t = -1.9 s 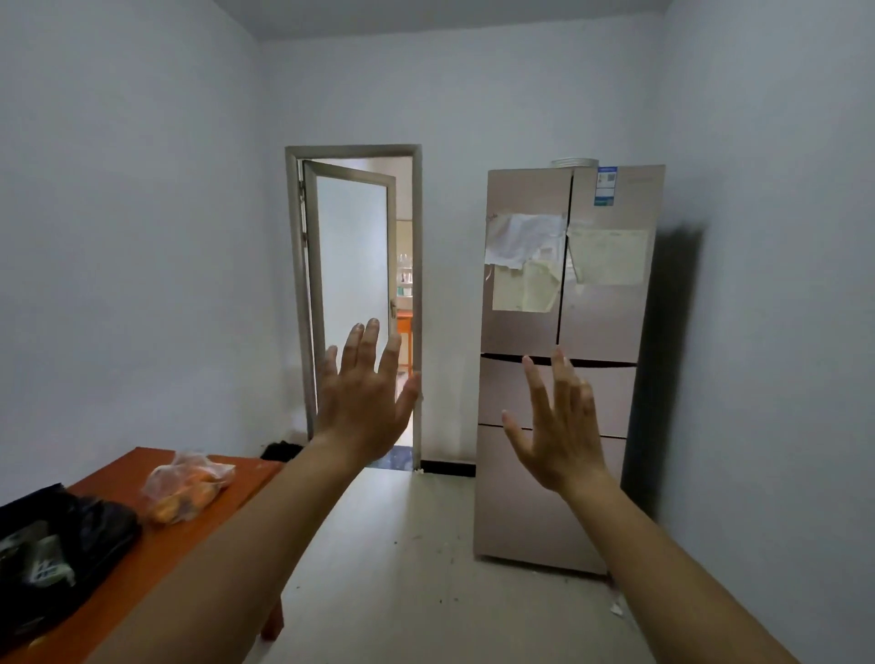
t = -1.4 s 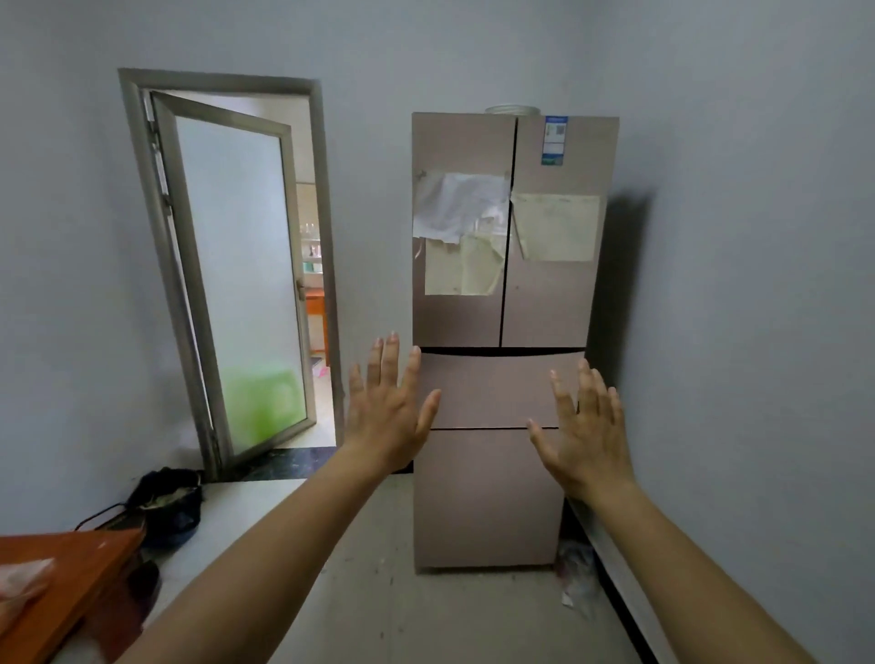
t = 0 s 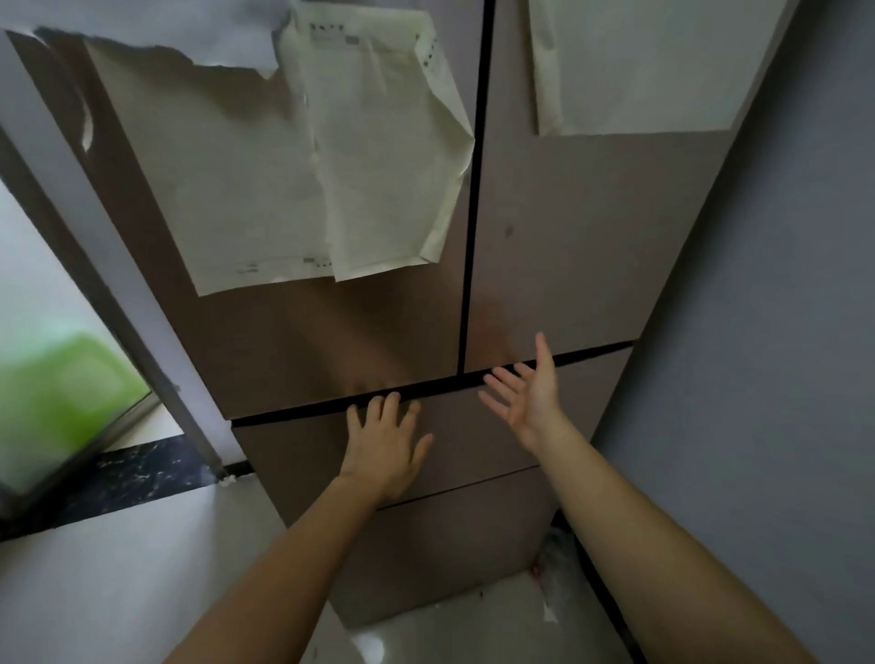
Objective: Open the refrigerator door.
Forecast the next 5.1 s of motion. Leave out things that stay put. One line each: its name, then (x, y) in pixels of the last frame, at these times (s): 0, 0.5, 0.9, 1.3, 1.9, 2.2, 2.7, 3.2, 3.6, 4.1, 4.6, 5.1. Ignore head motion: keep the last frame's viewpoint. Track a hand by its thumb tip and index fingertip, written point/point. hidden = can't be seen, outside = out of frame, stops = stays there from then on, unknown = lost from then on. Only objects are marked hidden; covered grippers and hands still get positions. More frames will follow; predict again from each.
right upper refrigerator door: (595, 151) (597, 162) (622, 187) (817, 139) (863, 100) (726, 216) stops
left upper refrigerator door with torn papers: (294, 171) (294, 171) (294, 171) (294, 171) (294, 171) (294, 171) (294, 171) (273, 146) (274, 139) (263, 138) (283, 170) (203, 235)
left hand: (429, 431)/(412, 398) (424, 454)/(412, 392) (446, 387)/(431, 390) (675, 330)/(699, 342) outside/(832, 344) (831, 317)/(802, 320) (390, 323)/(384, 355) (345, 332)/(353, 364) (343, 334)/(336, 379) (348, 328)/(343, 364) (339, 354)/(342, 384) (217, 502)/(286, 484)
right hand: (531, 337)/(514, 366) (546, 328)/(504, 349) (623, 372)/(582, 389) (772, 420)/(724, 420) (873, 416)/outside outside (504, 294)/(503, 284) (437, 257)/(447, 250) (449, 287)/(463, 262) (428, 250)/(461, 208) (442, 314)/(479, 236) (422, 436)/(384, 389)

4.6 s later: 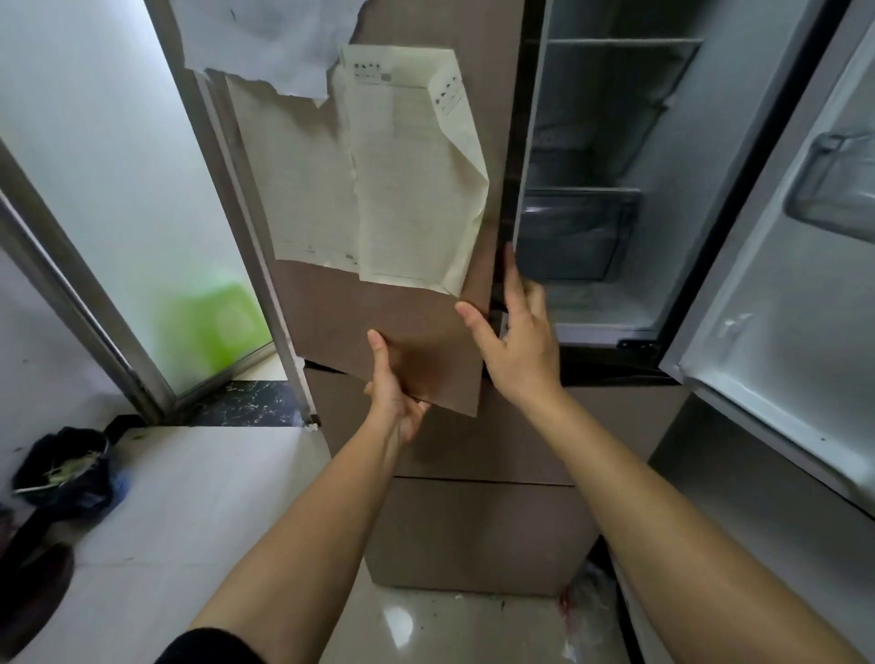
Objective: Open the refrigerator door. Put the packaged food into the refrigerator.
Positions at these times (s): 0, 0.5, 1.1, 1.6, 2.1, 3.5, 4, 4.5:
left upper refrigerator door with torn papers: (369, 171) (279, 222) (83, 179) (15, 160) outside stops
left hand: (380, 324)/(391, 355) (261, 400)/(312, 406) (55, 407)/(36, 380) outside/(46, 400) outside unknown
right hand: (463, 305)/(509, 243) (402, 389)/(403, 357) (217, 472)/(228, 401) (182, 467)/(195, 399) outside unknown

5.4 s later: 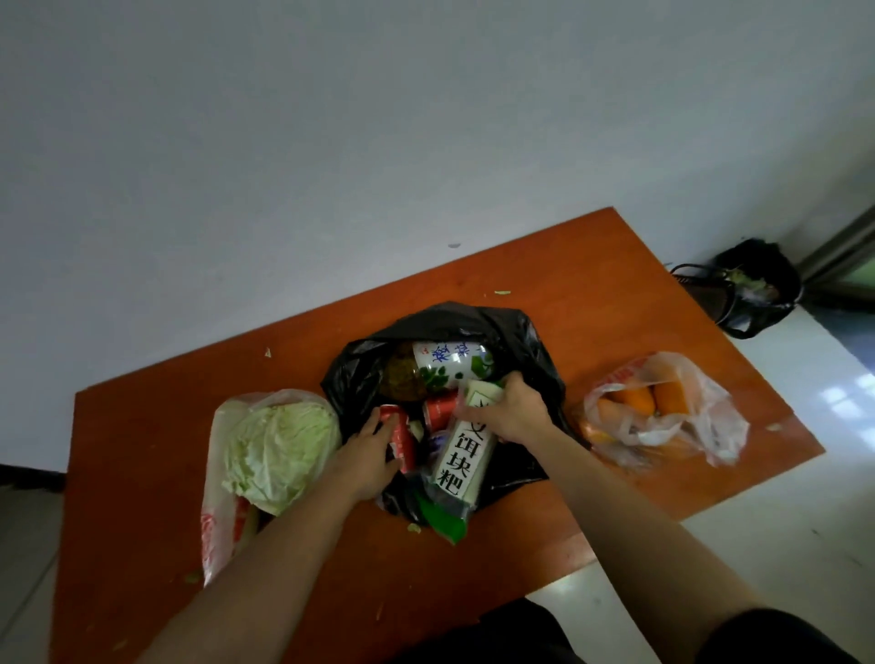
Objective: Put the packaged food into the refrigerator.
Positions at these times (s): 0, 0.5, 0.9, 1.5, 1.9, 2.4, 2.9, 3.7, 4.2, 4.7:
white and green food packet: (465, 452) (466, 449) (538, 564) hidden hidden hidden hidden hidden hidden hidden
left hand: (401, 459)/(395, 410) (385, 446)/(380, 438) (458, 475)/(454, 455) outside unknown
right hand: (456, 408)/(496, 392) (485, 398)/(542, 405) (587, 535)/(637, 562) unknown

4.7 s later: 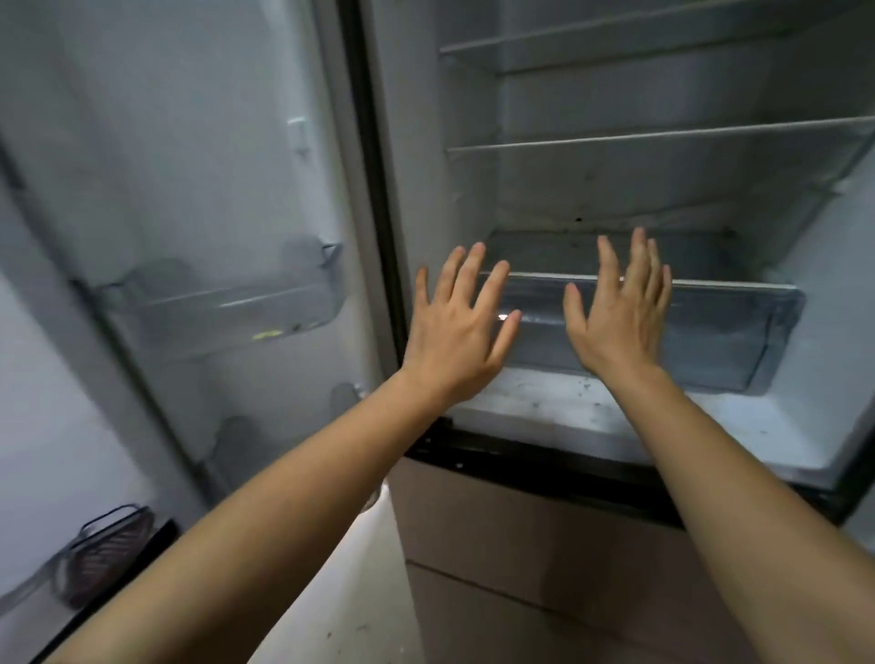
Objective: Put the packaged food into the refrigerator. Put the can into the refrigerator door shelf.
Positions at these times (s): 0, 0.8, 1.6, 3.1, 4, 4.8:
left hand: (509, 318)/(492, 277) outside unknown
right hand: (575, 287)/(609, 240) outside outside outside outside outside

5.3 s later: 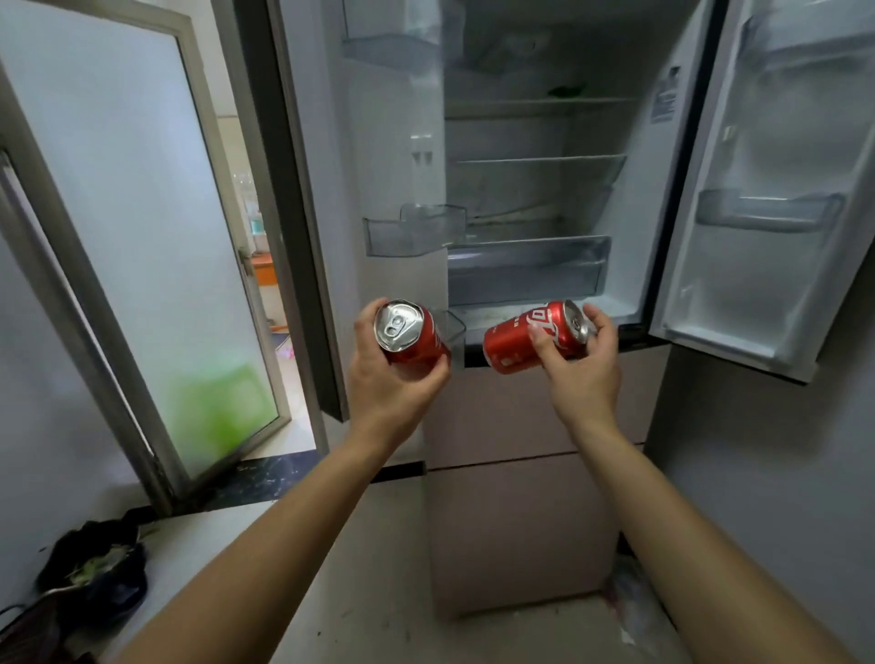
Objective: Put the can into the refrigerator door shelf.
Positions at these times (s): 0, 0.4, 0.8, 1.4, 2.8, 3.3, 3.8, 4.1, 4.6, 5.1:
red cola can: (410, 340) (420, 308) (410, 313) (408, 334) hidden hidden hidden hidden hidden hidden
red cola can: (536, 337) (480, 284) (450, 288) (456, 325) hidden hidden hidden hidden hidden hidden
left hand: (452, 361)/(391, 299) (448, 320)/(402, 277) (436, 319)/(401, 284) (430, 334)/(405, 298) unknown
right hand: (536, 328)/(580, 303) (483, 276)/(510, 257) (450, 282)/(455, 262) (446, 324)/(436, 305) outside unknown

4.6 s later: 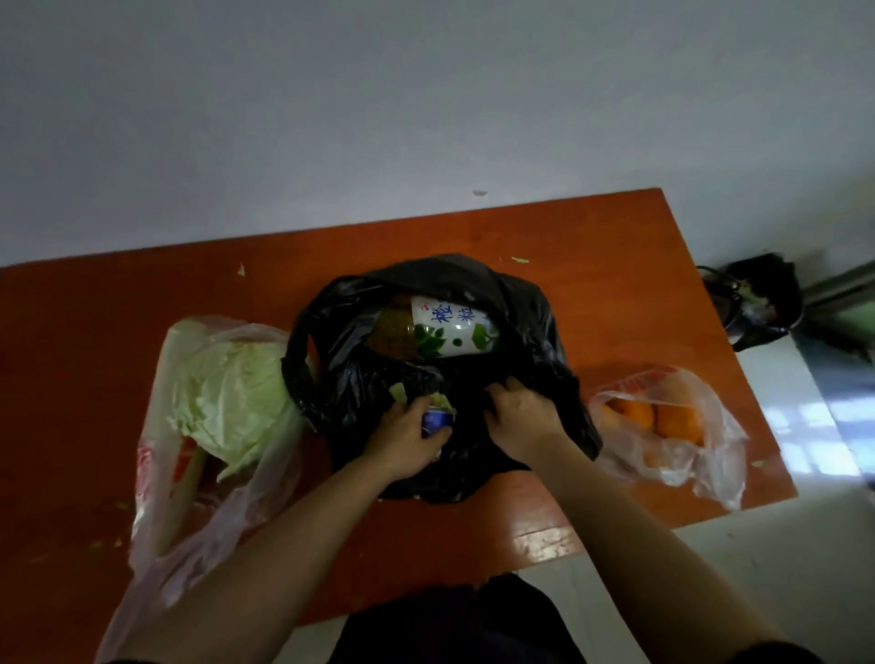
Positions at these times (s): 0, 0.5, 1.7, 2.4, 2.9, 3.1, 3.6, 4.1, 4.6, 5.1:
blue Pepsi can: (435, 422) (441, 425) (764, 532) hidden hidden hidden hidden hidden hidden hidden
left hand: (449, 428)/(431, 401) (463, 431)/(439, 404) (691, 446)/(675, 417) unknown
right hand: (485, 410)/(492, 394) (527, 431)/(521, 403) outside unknown

